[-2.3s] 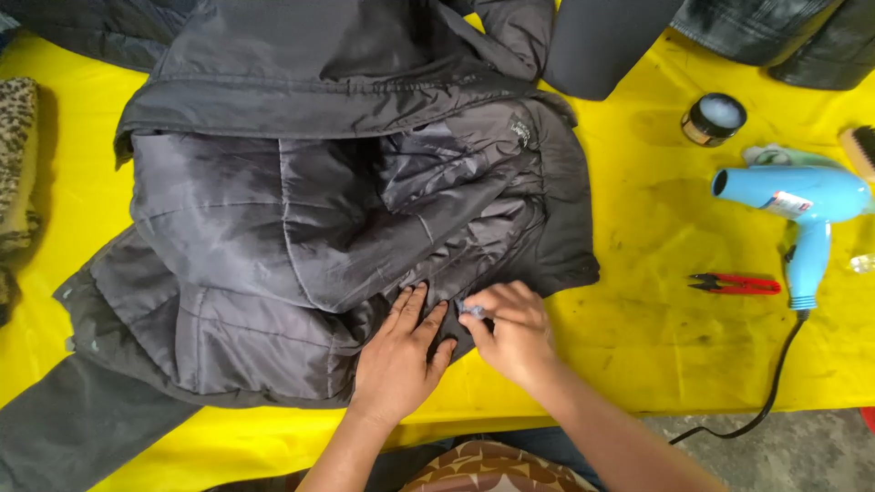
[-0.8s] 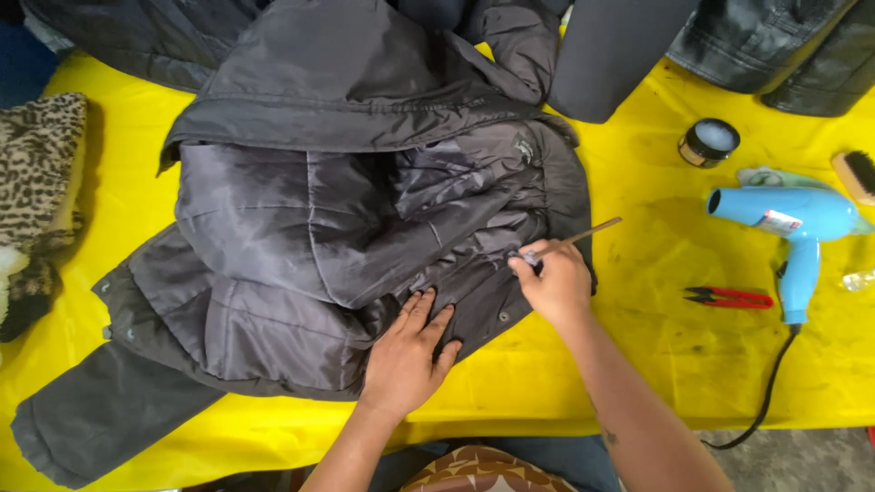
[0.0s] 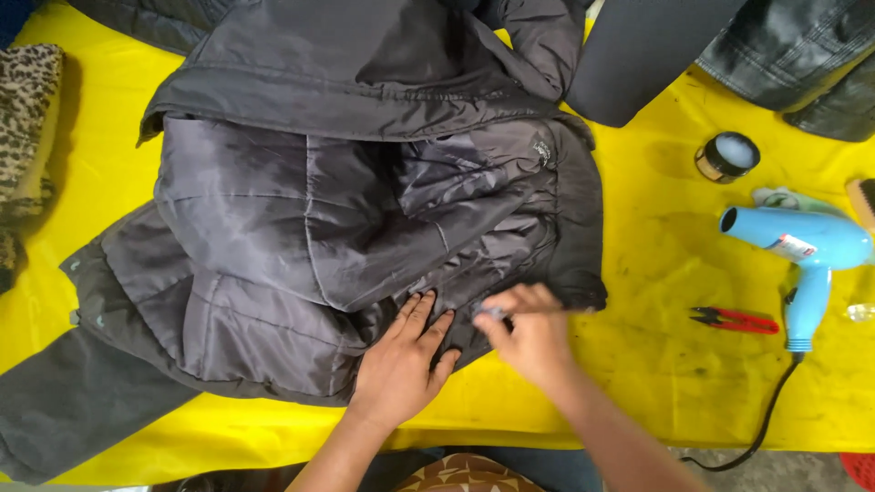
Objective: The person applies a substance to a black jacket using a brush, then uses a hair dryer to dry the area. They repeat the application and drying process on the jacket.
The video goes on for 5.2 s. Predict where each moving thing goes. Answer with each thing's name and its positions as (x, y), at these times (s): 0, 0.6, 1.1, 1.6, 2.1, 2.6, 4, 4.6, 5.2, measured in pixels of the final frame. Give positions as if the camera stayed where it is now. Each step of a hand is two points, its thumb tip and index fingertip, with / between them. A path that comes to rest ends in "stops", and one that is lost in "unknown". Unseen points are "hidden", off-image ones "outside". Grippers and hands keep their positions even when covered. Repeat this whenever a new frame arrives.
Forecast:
thin wooden brush with blue-gray cloth tip: (536, 312) (580, 174) (595, 206) (574, 244) (561, 196) (573, 177) (506, 264) (502, 262) (505, 248)
left hand: (456, 352)/(449, 312) (481, 316)/(472, 266) (480, 275)/(487, 227) (482, 278)/(488, 226) (481, 282)/(486, 233) (480, 286)/(481, 238) (484, 282)/(474, 235) stops
right hand: (480, 316)/(488, 309) (531, 192)/(541, 180) (533, 193)/(541, 182) (508, 235)/(509, 227) (534, 208)/(539, 202) (526, 197)/(541, 199) (475, 257)/(486, 260) (470, 258)/(478, 257) (473, 248)/(481, 247)

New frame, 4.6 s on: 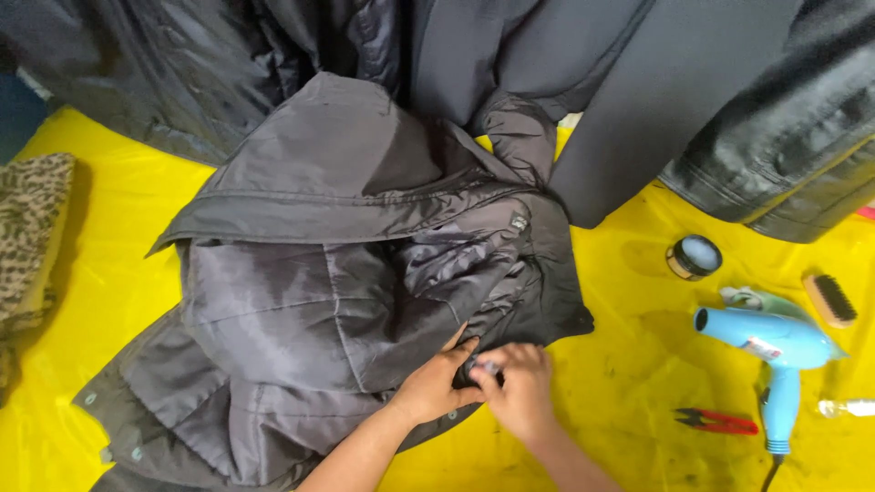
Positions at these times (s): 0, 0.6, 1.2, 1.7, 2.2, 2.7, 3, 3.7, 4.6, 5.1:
thin wooden brush with blue-gray cloth tip: (503, 373) (505, 358) (513, 350) (510, 366) (510, 373) (525, 353) (540, 331) (552, 351) (786, 249) (741, 219)
left hand: (485, 395)/(473, 342) (483, 395)/(474, 339) (484, 397)/(475, 338) (485, 394)/(473, 341) (484, 394)/(475, 342) (483, 400)/(477, 342) (483, 401)/(478, 343) (486, 400)/(480, 344) (488, 384)/(493, 358) (490, 392)/(491, 357)
right hand: (472, 370)/(480, 366) (475, 359)/(482, 355) (478, 348)/(485, 351) (469, 371)/(479, 366) (471, 372)/(479, 369) (488, 352)/(496, 349) (508, 325)/(515, 327) (516, 346)/(527, 343) (737, 253)/(733, 252) (706, 242)/(716, 240)

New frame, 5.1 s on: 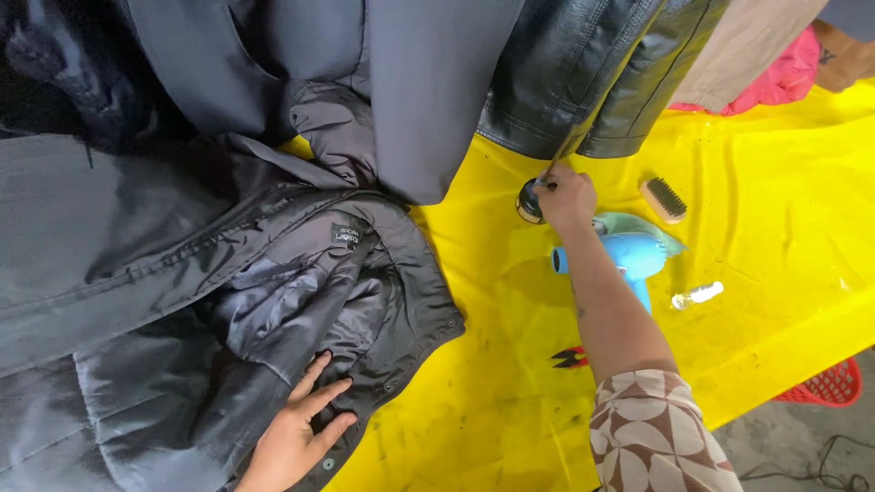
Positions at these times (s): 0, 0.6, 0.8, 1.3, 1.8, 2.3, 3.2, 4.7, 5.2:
thin wooden brush with blue-gray cloth tip: (559, 154) (605, 152) (543, 191) (347, 364) (359, 452) (330, 474) (389, 331) (366, 404) (375, 411)
left hand: (357, 421)/(352, 382) (353, 417)/(353, 379) (354, 421)/(353, 383) (339, 454)/(312, 364) (295, 404)/(310, 368) (296, 406)/(315, 369) (298, 407)/(318, 374) (303, 408)/(322, 377) (324, 421)/(331, 377)
right hand: (538, 185)/(545, 181) (553, 183)/(553, 187) (521, 233)/(514, 226) (337, 417)/(339, 403) (321, 471)/(321, 458) (311, 473)/(306, 464) (363, 363)/(372, 348) (341, 405)/(356, 392) (355, 412)/(367, 404)

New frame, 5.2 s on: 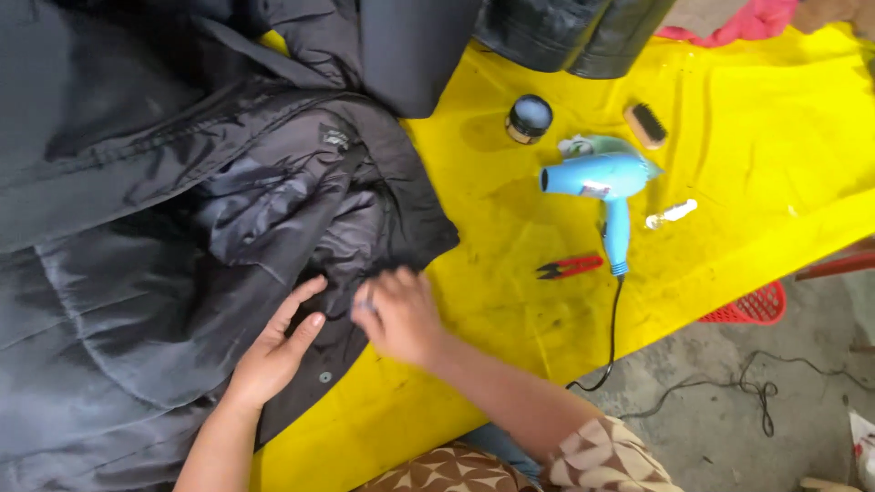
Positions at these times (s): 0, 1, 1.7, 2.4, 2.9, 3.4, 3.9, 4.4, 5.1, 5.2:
thin wooden brush with blue-gray cloth tip: (375, 312) (407, 301) (388, 248) (410, 218) (389, 240) (365, 309) (387, 311) (366, 347) (380, 306) (399, 250)
left hand: (322, 323)/(325, 283) (337, 334)/(350, 307) (334, 334)/(340, 310) (335, 334)/(338, 319) (334, 331)/(337, 316) (327, 332)/(334, 329) (335, 332)/(334, 304) (336, 341)/(335, 306) (339, 341)/(327, 288) (342, 340)/(328, 288)
right hand: (355, 312)/(365, 305) (370, 315)/(377, 312) (368, 259)/(375, 250) (377, 244)/(391, 237) (352, 265)/(367, 254) (337, 319)/(349, 321) (347, 325)/(351, 314) (331, 332)/(340, 326) (347, 312)/(361, 304) (371, 261)/(382, 251)

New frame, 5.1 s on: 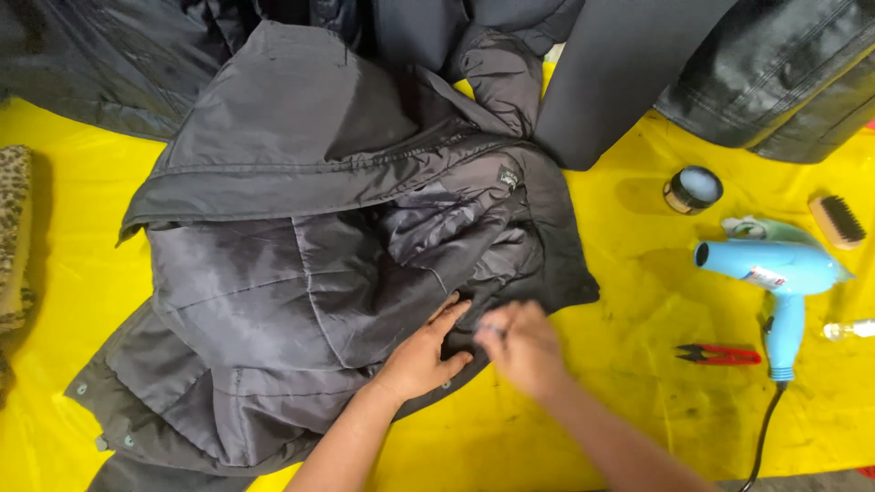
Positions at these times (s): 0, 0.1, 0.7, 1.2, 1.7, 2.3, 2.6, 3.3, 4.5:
thin wooden brush with blue-gray cloth tip: (509, 335) (536, 287) (532, 289) (618, 346) (579, 368) (618, 352) (610, 352) (589, 360) (541, 310)
left hand: (464, 356)/(465, 305) (465, 355)/(465, 305) (464, 355)/(466, 305) (463, 353)/(465, 339) (465, 351)/(458, 346) (465, 354)/(449, 349) (467, 355)/(457, 347) (466, 357)/(466, 332) (464, 362)/(463, 320)
right hand: (478, 331)/(491, 327) (508, 291)/(519, 285) (483, 297)/(497, 290) (560, 299)/(565, 292) (508, 344)/(508, 334) (540, 313)/(545, 311) (532, 315)/(536, 311) (520, 332)/(527, 316) (499, 319)/(516, 308)

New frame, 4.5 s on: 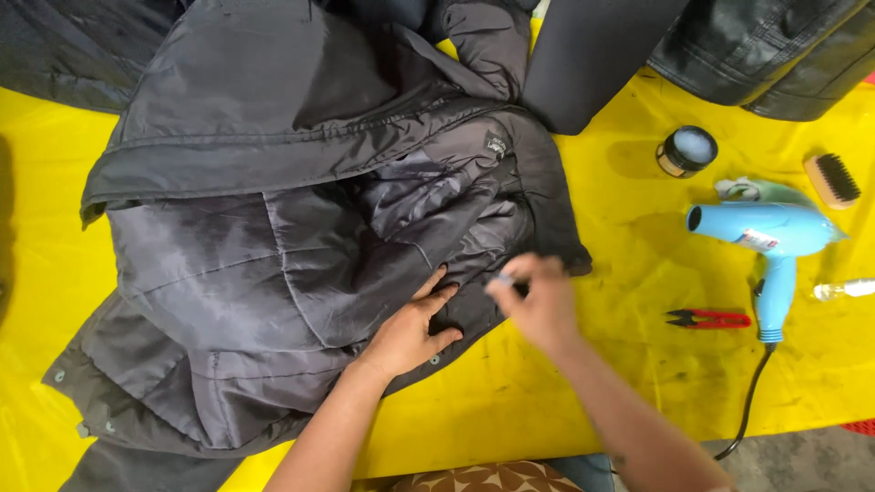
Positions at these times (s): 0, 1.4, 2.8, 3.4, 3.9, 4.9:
thin wooden brush with blue-gray cloth tip: (533, 279) (515, 281) (557, 265) (525, 286) (550, 260) (537, 280)
right hand: (491, 289)/(508, 277) (464, 295)/(484, 283) (481, 282)/(498, 275) (473, 299)/(487, 290) (500, 272)/(516, 267) (491, 273)/(497, 261)

